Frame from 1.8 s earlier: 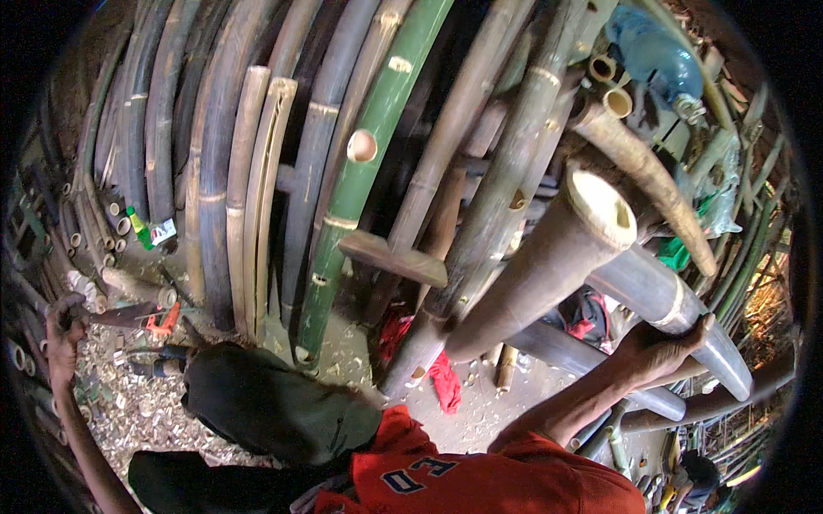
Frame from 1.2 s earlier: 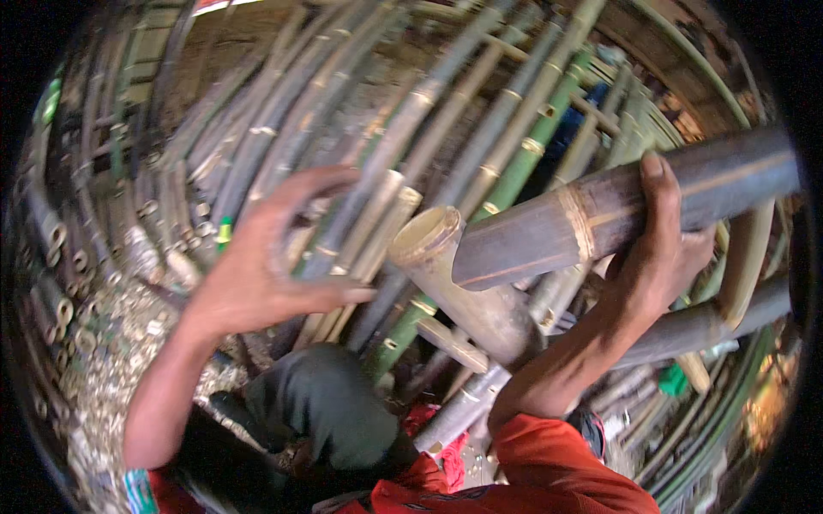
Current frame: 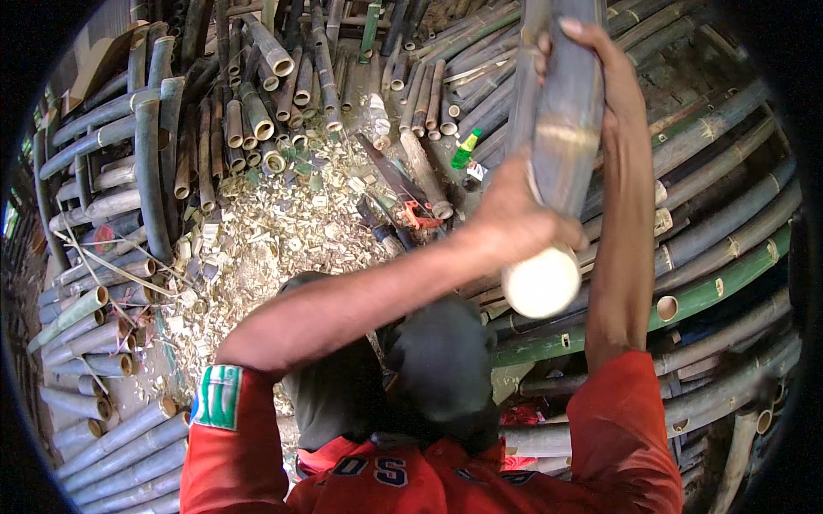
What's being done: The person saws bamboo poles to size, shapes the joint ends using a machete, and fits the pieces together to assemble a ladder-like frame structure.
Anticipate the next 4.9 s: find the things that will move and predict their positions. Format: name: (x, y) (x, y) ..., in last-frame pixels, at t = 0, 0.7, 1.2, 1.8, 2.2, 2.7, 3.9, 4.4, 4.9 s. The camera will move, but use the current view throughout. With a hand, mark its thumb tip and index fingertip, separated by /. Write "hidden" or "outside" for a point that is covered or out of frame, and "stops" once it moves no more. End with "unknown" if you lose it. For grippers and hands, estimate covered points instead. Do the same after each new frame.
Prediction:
bamboo ladder frame with blotchy dark rail: (553, 103) (543, 124) (516, 131) (558, 159) (625, 209) stops
bamboo ladder frame with smooth dark rail: hidden hidden hidden hidden (687, 452) (656, 462) outside (612, 513) outside
left hand: (574, 233)/(546, 152) (574, 249)/(541, 214) (558, 213)/(542, 208) (577, 216)/(550, 208) (437, 151)/(436, 161) (352, 145)/(344, 153) (370, 173)/(371, 182) (365, 154)/(356, 157) (371, 171)/(365, 171)
right hand: (564, 24)/(543, 26) (544, 126)/(526, 134) (527, 135)/(513, 147) (621, 324)/(616, 319) (648, 426)/(646, 421) (659, 440)/(647, 441) (645, 511)/(640, 503) (640, 512)/(635, 510) outside

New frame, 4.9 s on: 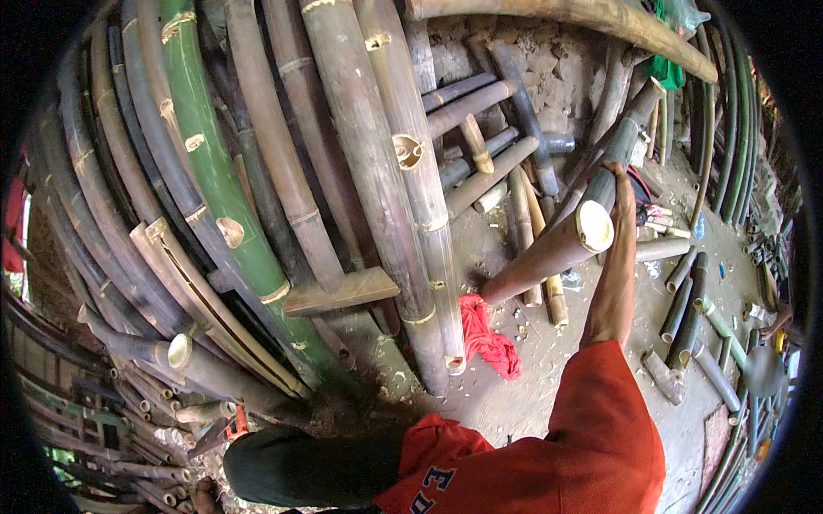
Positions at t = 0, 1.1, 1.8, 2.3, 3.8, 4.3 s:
bamboo ladder frame with smooth dark rail: (598, 193) (637, 275) (743, 289) hidden outside outside
left hand: (203, 477)/(204, 482) (195, 471)/(195, 466) (149, 480)/(149, 471) outside/(174, 475) outside unknown
right hand: (607, 160)/(598, 163) (609, 243)/(597, 215) (671, 138)/(598, 92) unknown

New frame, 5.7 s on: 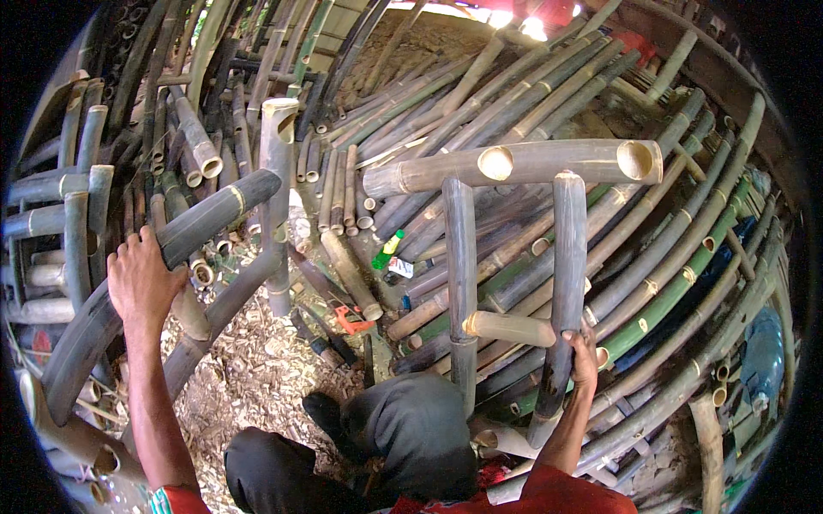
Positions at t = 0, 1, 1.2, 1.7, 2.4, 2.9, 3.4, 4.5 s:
bamboo ladder frame with blotchy dark rail: (511, 328) (520, 350) (515, 343) (512, 341) (512, 338) (514, 352) (501, 349) (436, 265)
bamboo ladder frame with smooth dark rail: (186, 308) (157, 282) (154, 279) (160, 284) (171, 292) (175, 294) (174, 298) (186, 306)
right hand: (568, 335)/(571, 313) (540, 368)/(561, 345) (533, 363)/(556, 337) (537, 364)/(557, 331) (550, 354)/(566, 331) (555, 370)/(583, 347) (546, 366)/(572, 338) (462, 247)/(480, 232)

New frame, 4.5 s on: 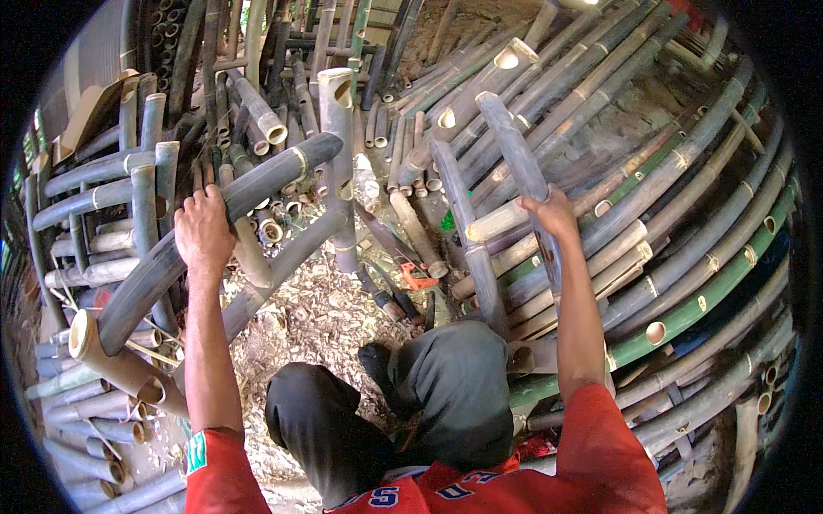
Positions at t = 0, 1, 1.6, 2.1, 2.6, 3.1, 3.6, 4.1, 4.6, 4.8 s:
bamboo ladder frame with smooth dark rail: (251, 253) (251, 254) (232, 264) (259, 273) (242, 254) (201, 259) (217, 247) (215, 248) (232, 271) (237, 264)
left hand: (217, 226)/(213, 200) (217, 227)/(213, 203) (230, 222)/(206, 187) (242, 237)/(217, 192) (103, 380)/(81, 385) (114, 413)/(122, 400) (201, 247)/(169, 212) (116, 255)/(92, 250) (162, 441)/(165, 429) (170, 440)/(168, 429)
right hand: (524, 203)/(544, 190) (517, 209)/(541, 184) (517, 207)/(538, 179) (348, 248)/(354, 218) (237, 280)/(250, 248) (218, 284)/(226, 243) (222, 279)/(229, 247) (226, 276)/(232, 247) (239, 287)/(249, 257) (238, 281)/(249, 256)

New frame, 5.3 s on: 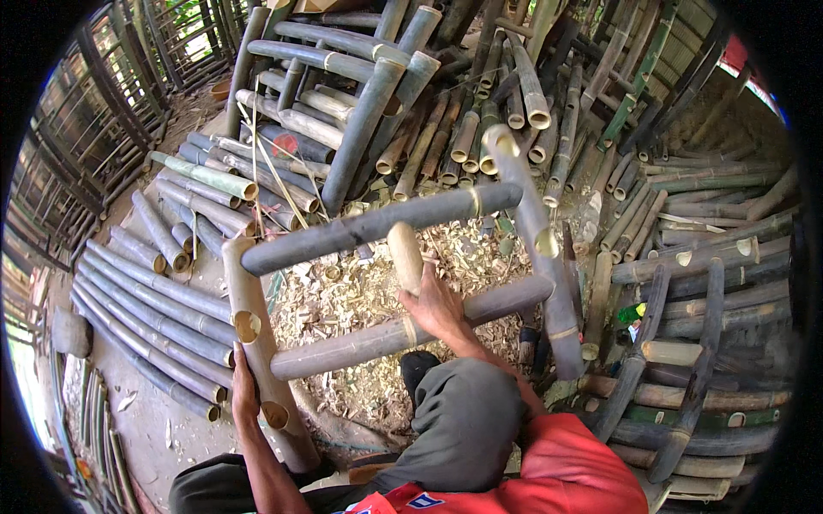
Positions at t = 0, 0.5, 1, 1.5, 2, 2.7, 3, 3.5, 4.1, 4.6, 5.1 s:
bamboo ladder frame with smooth dark rail: (408, 257) (381, 290) (398, 279) (398, 291) (401, 295) (401, 292) (397, 293) (399, 292) (385, 293) (394, 295) (394, 295)
machete with thick wrapped handle: (527, 333) (527, 333) (527, 333) (527, 333) (527, 333) (527, 333) (510, 355) (469, 391) stops
carving knife with dark handle: (539, 350) (539, 350) (539, 350) (539, 350) (539, 350) (539, 350) (539, 350) (534, 365) (562, 342) hidden hidden
left hand: (233, 345)/(253, 342) (253, 370)/(262, 371) (275, 358)/(285, 374) (275, 370)/(288, 386) (271, 369)/(296, 384) (287, 362)/(295, 375) (275, 358)/(284, 371) (291, 371)/(286, 376) (302, 379)/(298, 384) (217, 311)/(218, 314) (116, 290)/(116, 289)
right hand: (405, 290)/(428, 268) (383, 318)/(400, 293) (400, 305)/(413, 284) (456, 364)/(459, 366) (500, 416)/(505, 420) (522, 351)/(533, 354) (497, 356)/(519, 350) (514, 374)/(529, 379) (555, 374)/(568, 373) (546, 367)/(539, 384) unknown

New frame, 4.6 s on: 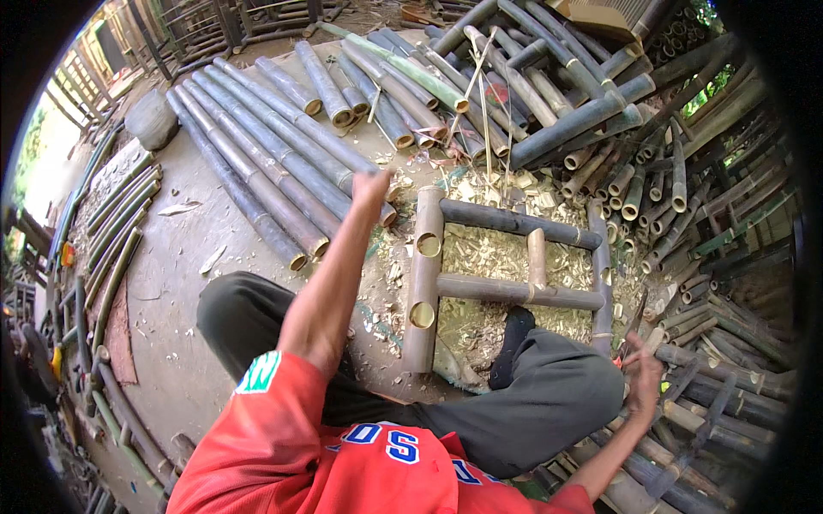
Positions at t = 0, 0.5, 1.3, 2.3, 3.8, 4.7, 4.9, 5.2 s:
long dark gray bamboo pole: (229, 182) (229, 182) (212, 181) (214, 187) hidden hidden hidden hidden
long brownish bamboo pole: (247, 173) (247, 173) (247, 173) (226, 183) hidden hidden hidden hidden
left hand: (397, 171)/(387, 176) (310, 83)/(301, 86) (271, 274)/(247, 275) (270, 274)/(261, 247) (358, 227)/(335, 212) (387, 226)/(370, 199) (385, 229)/(369, 201) (332, 236)/(313, 205)

